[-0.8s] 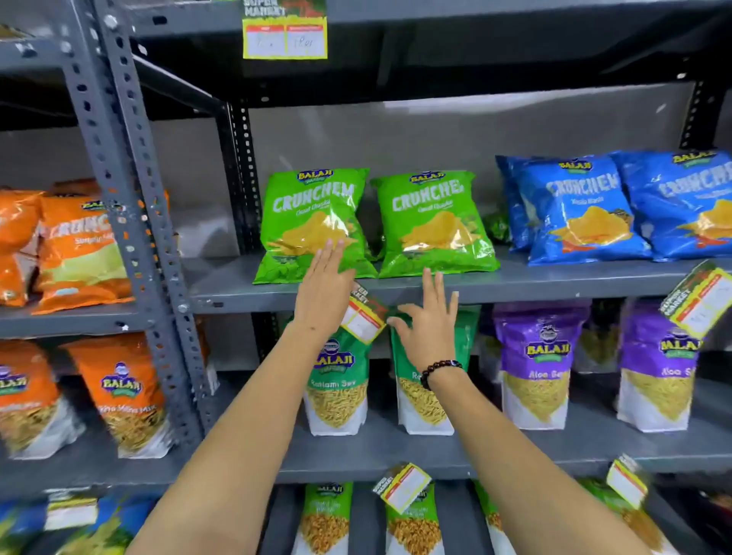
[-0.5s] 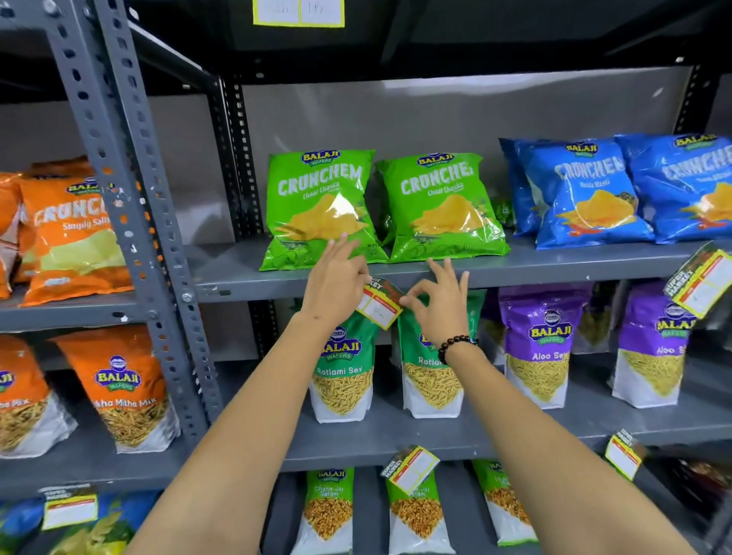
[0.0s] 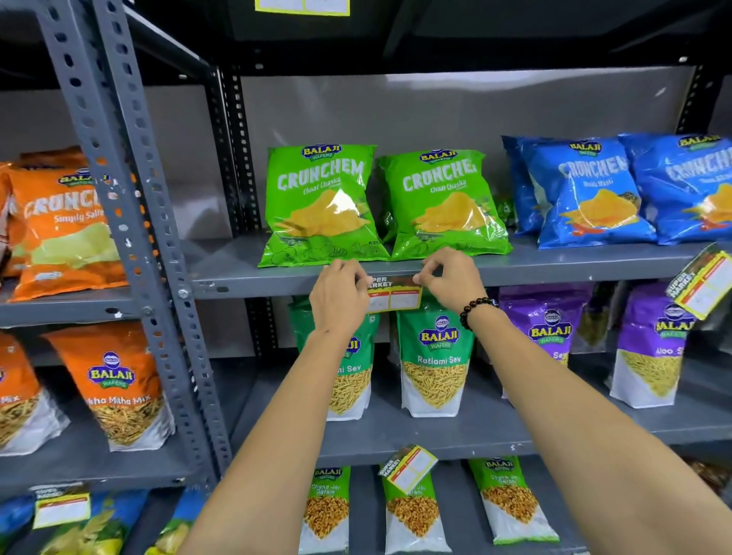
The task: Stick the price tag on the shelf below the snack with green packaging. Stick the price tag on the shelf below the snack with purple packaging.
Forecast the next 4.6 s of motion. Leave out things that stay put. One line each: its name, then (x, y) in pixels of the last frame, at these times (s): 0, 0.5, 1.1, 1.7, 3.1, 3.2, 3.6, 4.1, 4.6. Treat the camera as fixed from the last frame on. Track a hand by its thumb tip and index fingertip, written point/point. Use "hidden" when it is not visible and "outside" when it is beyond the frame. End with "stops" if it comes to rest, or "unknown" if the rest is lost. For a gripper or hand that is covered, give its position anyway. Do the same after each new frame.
yellow supermarket price tag: (408, 468) (408, 468) (408, 468) (408, 468) (391, 467) (395, 468) (409, 466) stops
left hand: (365, 274)/(362, 283) (376, 269)/(352, 264) (379, 315)/(339, 283) (388, 477)/(372, 472) (387, 457)/(362, 438) (388, 454)/(363, 436) (413, 462)/(392, 421) (598, 464)/(581, 425) (614, 427)/(609, 426)
right hand: (412, 276)/(423, 285) (405, 269)/(421, 269) (410, 313)/(430, 287) (423, 460)/(418, 454) (398, 452)/(415, 436) (398, 450)/(416, 435) (442, 458)/(452, 432) (644, 456)/(639, 440) (644, 454)/(647, 452)

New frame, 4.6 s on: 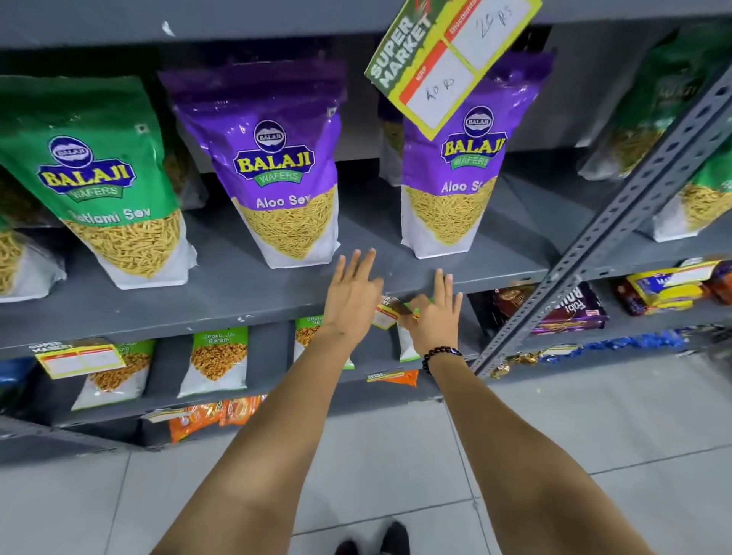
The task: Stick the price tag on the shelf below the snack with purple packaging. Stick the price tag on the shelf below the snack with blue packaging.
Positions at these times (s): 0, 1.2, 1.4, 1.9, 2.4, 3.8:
yellow supermarket price tag: (452, 52) (452, 52) (452, 52) (452, 52) (430, 51) (427, 50)
left hand: (372, 289)/(372, 286) (373, 301)/(348, 285) (380, 297)/(348, 278) (390, 243)/(342, 194) (379, 66)/(359, 76) outside
right hand: (404, 313)/(412, 309) (399, 297)/(413, 281) (394, 292)/(413, 274) (427, 228)/(457, 183) outside outside

